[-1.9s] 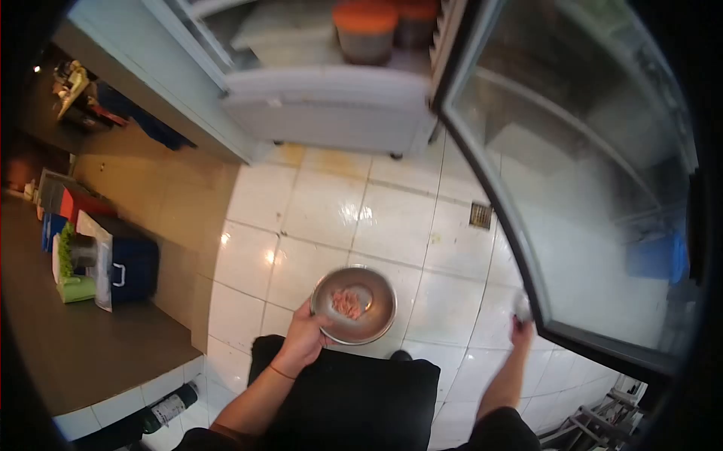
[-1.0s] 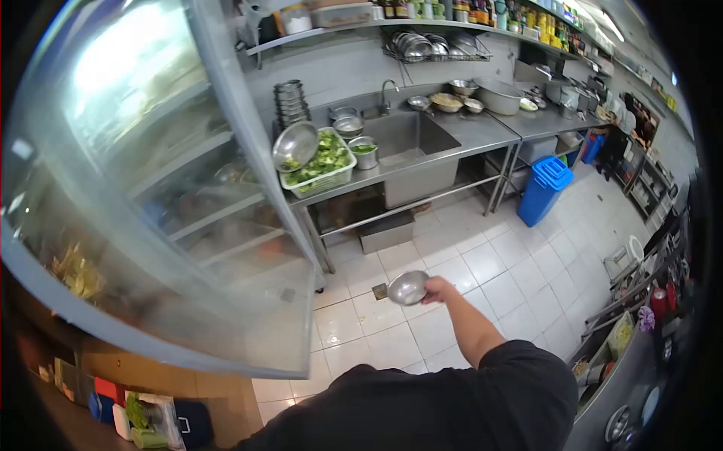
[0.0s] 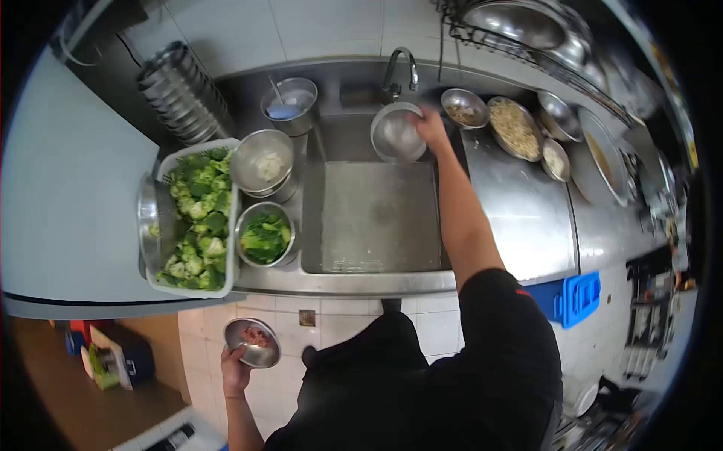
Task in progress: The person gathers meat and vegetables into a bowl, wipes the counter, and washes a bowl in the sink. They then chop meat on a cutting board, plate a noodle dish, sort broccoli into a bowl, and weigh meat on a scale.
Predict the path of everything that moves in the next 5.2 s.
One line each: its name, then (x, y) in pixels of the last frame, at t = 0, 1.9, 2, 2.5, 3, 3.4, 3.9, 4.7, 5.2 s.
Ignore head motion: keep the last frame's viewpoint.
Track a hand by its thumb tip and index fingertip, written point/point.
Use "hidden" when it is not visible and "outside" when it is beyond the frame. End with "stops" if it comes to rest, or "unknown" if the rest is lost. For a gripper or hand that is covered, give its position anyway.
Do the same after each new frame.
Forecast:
steel bowl with minced meat: (252, 343) outside (579, 444) (636, 373) (636, 377) hidden hidden (605, 440) (610, 437)
left hand: (244, 347)/(240, 331) (550, 443)/(543, 450) (574, 430)/(570, 436) (628, 354)/(631, 350) (631, 361)/(631, 358) (618, 424)/(615, 428) unknown
right hand: (407, 118)/(412, 114) (436, 426)/(428, 428) (478, 438)/(474, 440) unknown

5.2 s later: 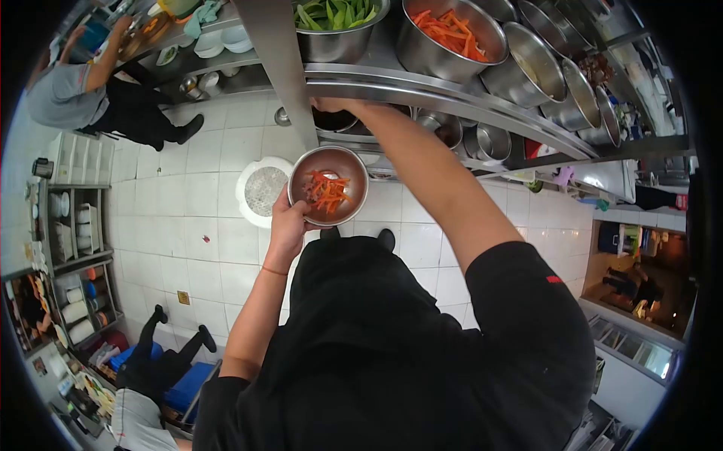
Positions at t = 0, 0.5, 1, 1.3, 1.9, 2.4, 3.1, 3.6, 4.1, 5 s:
steel bowl with minced meat: (328, 186) (326, 183) (329, 178) (327, 177) (347, 166) (343, 166) (573, 171) (587, 155) (587, 155) (580, 147)
bunch of carrot strips: (328, 192) (323, 190) (327, 186) (326, 186) (343, 177) (348, 178) (574, 174) (591, 160) (591, 160) (586, 152)
portion of dark sliced mushrooms: hidden hidden hidden hidden (356, 167) (347, 166) (563, 175) (580, 156) stops
purple cloth: (564, 176) (564, 176) (564, 176) (564, 176) (564, 176) (564, 176) (564, 176) (564, 176) (560, 159) (558, 159)
white square dish: hidden hidden hidden hidden hidden hidden hidden (658, 110) (659, 109) (637, 166)
left hand: (306, 204)/(306, 173) (302, 201)/(303, 172) (306, 197)/(306, 168) (306, 197)/(304, 167) (322, 184)/(322, 157) (329, 181)/(327, 157) (563, 214)/(560, 209) (599, 172)/(594, 170) (562, 148)/(560, 138) (579, 149)/(572, 146)
right hand: (310, 94)/(314, 94) (367, 92)/(373, 96) (364, 110)/(362, 113) (365, 114)/(364, 118) (394, 181)/(390, 171) (365, 129)/(364, 123) (591, 192)/(589, 196) (566, 171)/(566, 163) (657, 114)/(657, 111) (638, 176)/(639, 176)

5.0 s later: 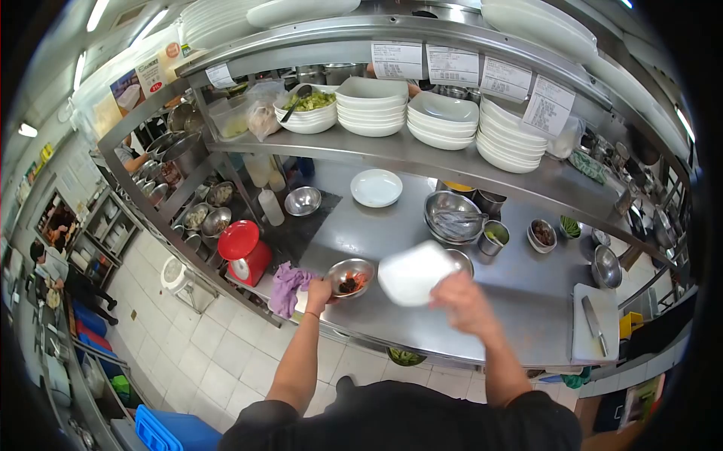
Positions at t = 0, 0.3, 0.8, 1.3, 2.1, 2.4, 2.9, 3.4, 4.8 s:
steel bowl with minced meat: (349, 277) (383, 292) (384, 292) (457, 281) (465, 278) stops
bunch of carrot strips: (354, 282) (388, 298) (386, 297) (455, 284) (461, 279) stops
portion of dark sliced mushrooms: (347, 285) (377, 299) (379, 298) (453, 287) (461, 284) stops
purple cloth: (289, 288) (289, 288) (289, 288) (289, 288) (365, 313) (414, 431) outside hidden (411, 331)
white square dish: (418, 273) (387, 312) (388, 298) (457, 287) stops
steel bowl with chopped vegetables: (458, 264) (458, 264) (450, 272) (507, 292) stops
white square dish: (447, 284) (447, 284) (446, 277) (504, 300) stops
left hand: (331, 277)/(331, 276) (361, 286)/(358, 286) (371, 291)/(370, 283) (436, 291)/(436, 286) (348, 309)/(346, 299) (399, 423)/(407, 414) outside unknown
right hand: (440, 298)/(435, 296) (405, 323)/(408, 317) (460, 280)/(458, 278) (523, 305)/(518, 312) (373, 323)/(381, 318) outside outside unknown

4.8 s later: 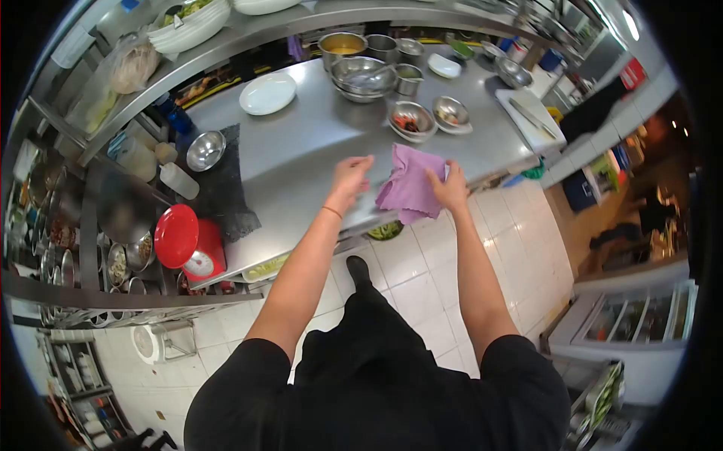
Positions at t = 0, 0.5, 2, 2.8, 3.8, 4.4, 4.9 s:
purple cloth: (411, 184) (320, 129) (483, 78) (469, 105) (408, 62) (388, 180) (501, 154)
sauce-stained steel bowl: (409, 47) (409, 47) (409, 47) hidden (396, 74) (324, 277) (233, 384)
left hand: (368, 154)/(364, 157) (249, 97)/(251, 98) (437, 69)/(431, 68) (448, 58)/(443, 58) (421, 68)/(419, 67) (352, 297)/(351, 298) (255, 409)/(246, 402)
right hand: (429, 170)/(441, 166) (314, 135)/(320, 116) (475, 76)/(481, 73) (468, 102)/(464, 92) (402, 57)/(398, 51) (383, 194)/(377, 181) (498, 150)/(494, 136)

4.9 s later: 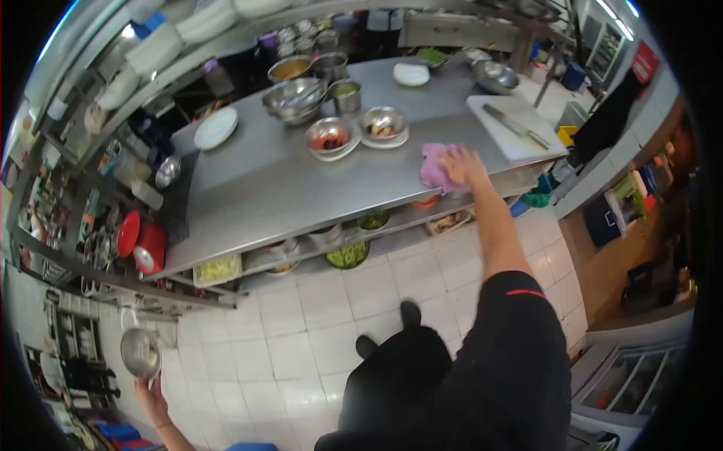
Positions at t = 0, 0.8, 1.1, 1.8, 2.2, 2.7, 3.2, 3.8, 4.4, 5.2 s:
sauce-stained steel bowl: (140, 353) outside outside outside outside outside outside outside hidden hidden
left hand: (140, 372)/(139, 366) outside outside outside outside outside outside outside outside outside

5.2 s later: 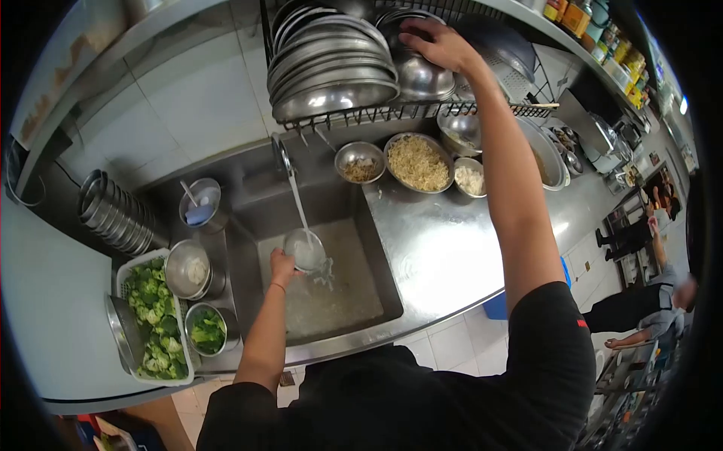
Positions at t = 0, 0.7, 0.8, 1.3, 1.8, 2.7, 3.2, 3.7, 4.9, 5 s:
empty steel bowl: (303, 250) (313, 254) (322, 251) (307, 242) (357, 245) hidden hidden hidden hidden hidden
left hand: (292, 254)/(289, 249) (304, 260)/(301, 255) (304, 259)/(297, 254) (296, 245)/(291, 241) (309, 158)/(303, 167) (336, 418)/(330, 415) outside unknown
right hand: (407, 36)/(409, 20) (322, 243)/(320, 245) (312, 243)/(311, 245) (309, 228)/(304, 230) (366, 253)/(356, 227) (426, 111)/(401, 95) outside unknown

